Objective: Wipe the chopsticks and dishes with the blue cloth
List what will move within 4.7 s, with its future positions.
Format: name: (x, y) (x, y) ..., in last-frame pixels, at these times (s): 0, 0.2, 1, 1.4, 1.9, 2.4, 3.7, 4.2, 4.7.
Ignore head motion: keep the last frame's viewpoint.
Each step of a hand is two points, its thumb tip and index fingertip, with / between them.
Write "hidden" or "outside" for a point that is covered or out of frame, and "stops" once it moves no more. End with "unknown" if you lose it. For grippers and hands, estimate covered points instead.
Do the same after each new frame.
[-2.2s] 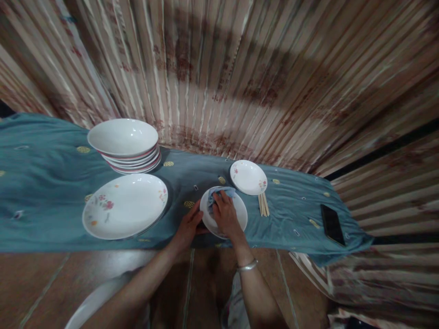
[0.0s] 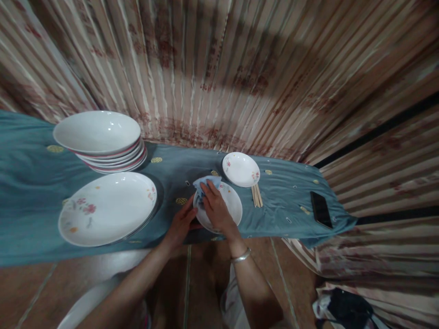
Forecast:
blue cloth: (205, 186) (215, 185) (231, 210) (211, 227) (200, 231) (234, 229) (212, 188) (199, 199) (213, 233)
right hand: (206, 198)/(201, 183) (213, 197)/(211, 182) (228, 214)/(225, 211) (212, 227)/(209, 227) (205, 233)/(199, 224) (237, 233)/(229, 228) (214, 195)/(207, 186) (200, 208)/(192, 204) (212, 232)/(207, 230)

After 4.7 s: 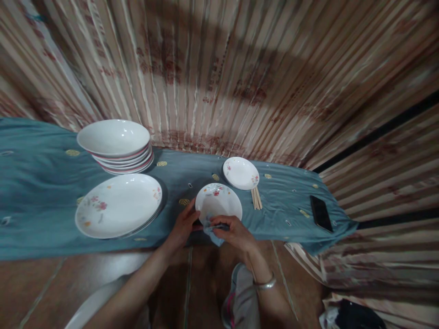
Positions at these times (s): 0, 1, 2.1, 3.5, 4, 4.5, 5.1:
blue cloth: (214, 230) (247, 215) (243, 202) hidden (179, 203) (157, 204) (159, 203)
white floral plate: (219, 207) (229, 180) (240, 172) stops
white floral plate: (119, 206) (119, 206) (119, 206) (119, 206) (122, 204) (124, 203) (110, 203)
left hand: (202, 211)/(199, 197) (218, 184)/(209, 175) (229, 179)/(224, 171) (175, 214)/(175, 193) unknown
right hand: (213, 230)/(208, 228) (250, 201)/(246, 192) (250, 191)/(254, 182) unknown

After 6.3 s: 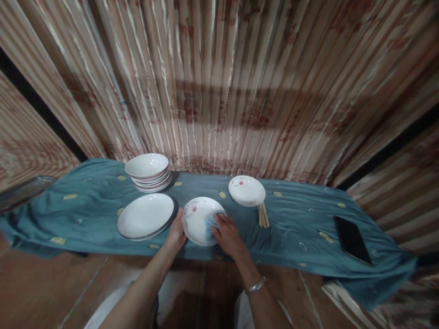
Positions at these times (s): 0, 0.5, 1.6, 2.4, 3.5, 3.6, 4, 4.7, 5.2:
blue cloth: (213, 223) (224, 224) (203, 214) (219, 241) (222, 207) (219, 206) (203, 211) (212, 244) (224, 231)
white floral plate: (204, 221) (215, 221) (218, 225) stops
left hand: (187, 209)/(196, 207) (199, 211)/(204, 211) (200, 224)/(199, 215) (201, 224)/(200, 214) (200, 223)/(199, 215) (200, 224)/(199, 215) (200, 224)/(199, 216) (204, 229)/(203, 214) (202, 232)/(201, 214)
right hand: (214, 228)/(213, 216) (227, 227)/(225, 213) (202, 219)/(196, 216) (217, 245)/(213, 248) (218, 215)/(216, 204) (214, 215)/(212, 202) (200, 222)/(196, 211) (207, 240)/(203, 241) (224, 234)/(220, 236)

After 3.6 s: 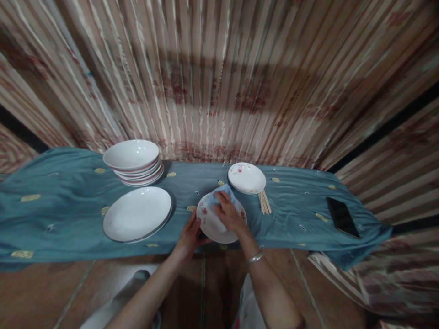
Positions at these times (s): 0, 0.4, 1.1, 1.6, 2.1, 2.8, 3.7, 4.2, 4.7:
blue cloth: (219, 196) (204, 204) (218, 238) (228, 223) (219, 205) (201, 215) (230, 200) (230, 226) (207, 231)
left hand: (203, 217)/(198, 207) (203, 218)/(199, 208) (209, 223)/(204, 206) (207, 226)/(202, 206) (206, 225)/(203, 206) (206, 224)/(205, 209) (207, 225)/(200, 206) (205, 224)/(200, 206) (203, 216)/(202, 207)
right hand: (215, 206)/(212, 193) (202, 215)/(196, 204) (212, 234)/(208, 235) (229, 225)/(224, 227) (221, 209)/(216, 208) (204, 214)/(196, 208) (229, 210)/(227, 202) (233, 230)/(226, 226) (210, 232)/(199, 231)

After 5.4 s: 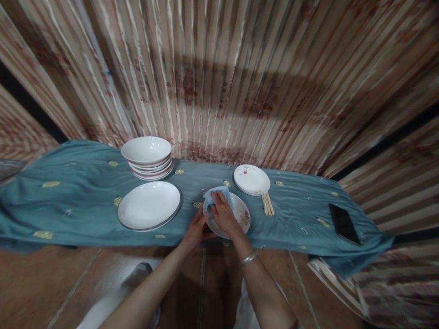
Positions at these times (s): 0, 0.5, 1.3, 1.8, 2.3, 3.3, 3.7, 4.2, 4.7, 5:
blue cloth: (216, 196) (205, 208) (232, 239) (244, 214) (241, 200) (218, 213) (232, 218) (230, 205) (215, 206) (215, 195)
left hand: (209, 211)/(206, 203) (200, 207)/(211, 206) (211, 214)/(208, 202) stops
right hand: (214, 205)/(210, 192) (207, 217)/(200, 205) (230, 237)/(230, 246) (239, 219)/(239, 223) (233, 209)/(230, 206) (218, 227)/(212, 226) (233, 225)/(228, 229) (232, 213)/(224, 210) (216, 217)/(205, 209) (214, 209)/(206, 196)

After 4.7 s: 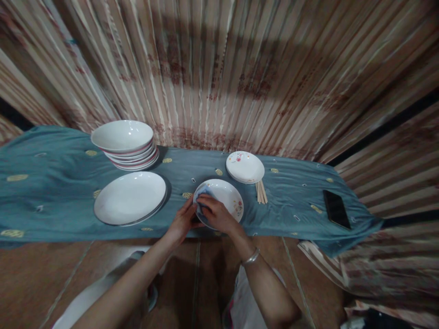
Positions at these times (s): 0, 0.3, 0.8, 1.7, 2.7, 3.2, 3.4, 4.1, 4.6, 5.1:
blue cloth: (204, 197) (204, 186) (230, 186) (237, 227) (197, 214) (213, 191) (226, 192) (217, 215) (204, 206) (226, 206)
right hand: (204, 208)/(193, 201) (203, 200)/(194, 187) (228, 194)/(223, 182) (242, 227)/(231, 221) (199, 211)/(191, 204) (212, 200)/(209, 187) (222, 202)/(219, 191) (216, 221)/(208, 217) (211, 207)/(203, 204) (235, 200)/(227, 196)

